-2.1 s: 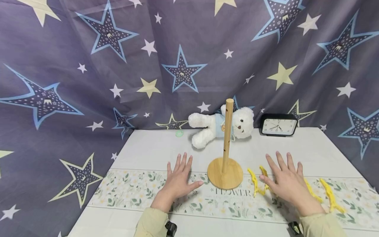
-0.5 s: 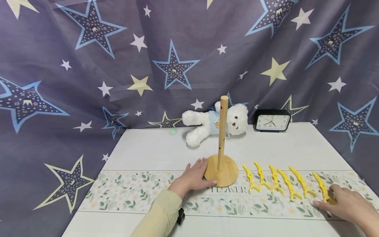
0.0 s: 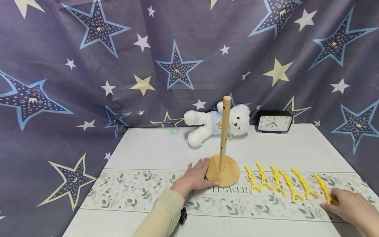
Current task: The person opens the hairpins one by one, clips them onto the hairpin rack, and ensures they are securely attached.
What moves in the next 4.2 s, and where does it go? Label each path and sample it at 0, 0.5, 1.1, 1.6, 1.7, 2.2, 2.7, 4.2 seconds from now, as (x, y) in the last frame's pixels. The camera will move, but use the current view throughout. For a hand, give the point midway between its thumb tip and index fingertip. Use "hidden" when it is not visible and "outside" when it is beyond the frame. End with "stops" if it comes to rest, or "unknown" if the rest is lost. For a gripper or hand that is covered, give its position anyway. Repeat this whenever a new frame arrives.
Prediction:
yellow hair clip: (324, 188) (305, 176) (283, 163) (260, 159) (257, 160) (239, 163) (227, 164) (225, 166)

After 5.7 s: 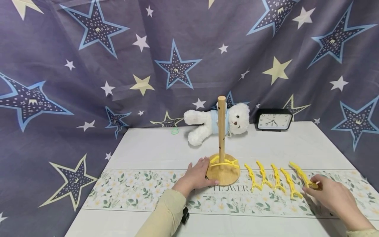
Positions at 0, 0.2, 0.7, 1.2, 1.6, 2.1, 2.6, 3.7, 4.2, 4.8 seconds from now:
yellow hair clip: (303, 176) (296, 167) (270, 158) (253, 157) (239, 154) (229, 157) (227, 161) stops
right hand: (302, 187) (296, 177) (274, 162) (258, 156) (245, 155) (233, 155) (230, 156) (255, 161) (276, 169) (284, 190)

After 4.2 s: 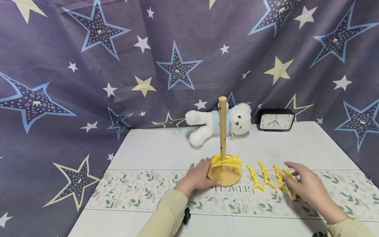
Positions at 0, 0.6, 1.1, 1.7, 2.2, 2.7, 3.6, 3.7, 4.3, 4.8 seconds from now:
yellow hair clip: (291, 181) (293, 183) (294, 180) (272, 160) (256, 154) (239, 154) (227, 158) stops
right hand: (278, 169) (287, 191) (289, 189) (274, 163) (262, 155) (244, 155) (235, 154) (238, 154) (261, 161) (271, 176)

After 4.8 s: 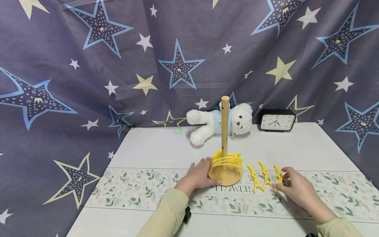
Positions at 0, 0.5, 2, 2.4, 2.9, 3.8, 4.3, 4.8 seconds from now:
yellow hair clip: (280, 177) (280, 178) (239, 151) (230, 152) stops
right hand: (272, 177) (272, 187) (246, 153) (233, 152) (239, 152) (261, 174) (265, 184) (267, 176)

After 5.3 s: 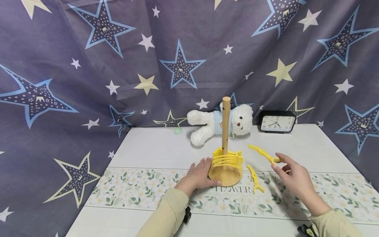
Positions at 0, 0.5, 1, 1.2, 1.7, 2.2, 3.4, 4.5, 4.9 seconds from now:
yellow hair clip: (264, 154) (257, 151) (237, 150) (231, 151) stops
yellow hair clip: (255, 179) (255, 179) (255, 179) (255, 179) (255, 179) (255, 179) (256, 175) (263, 150) (256, 146)
right hand: (269, 158) (266, 153) (243, 150) (237, 149) (242, 150) (253, 171) (255, 185) (270, 150) (265, 147)

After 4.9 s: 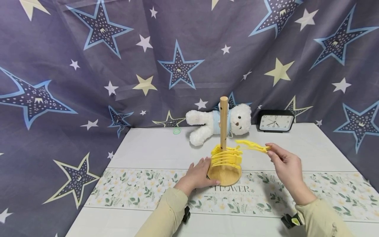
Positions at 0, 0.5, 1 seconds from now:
yellow hair clip: (253, 145) (236, 145) (228, 148)
right hand: (263, 146) (242, 144) (234, 144)

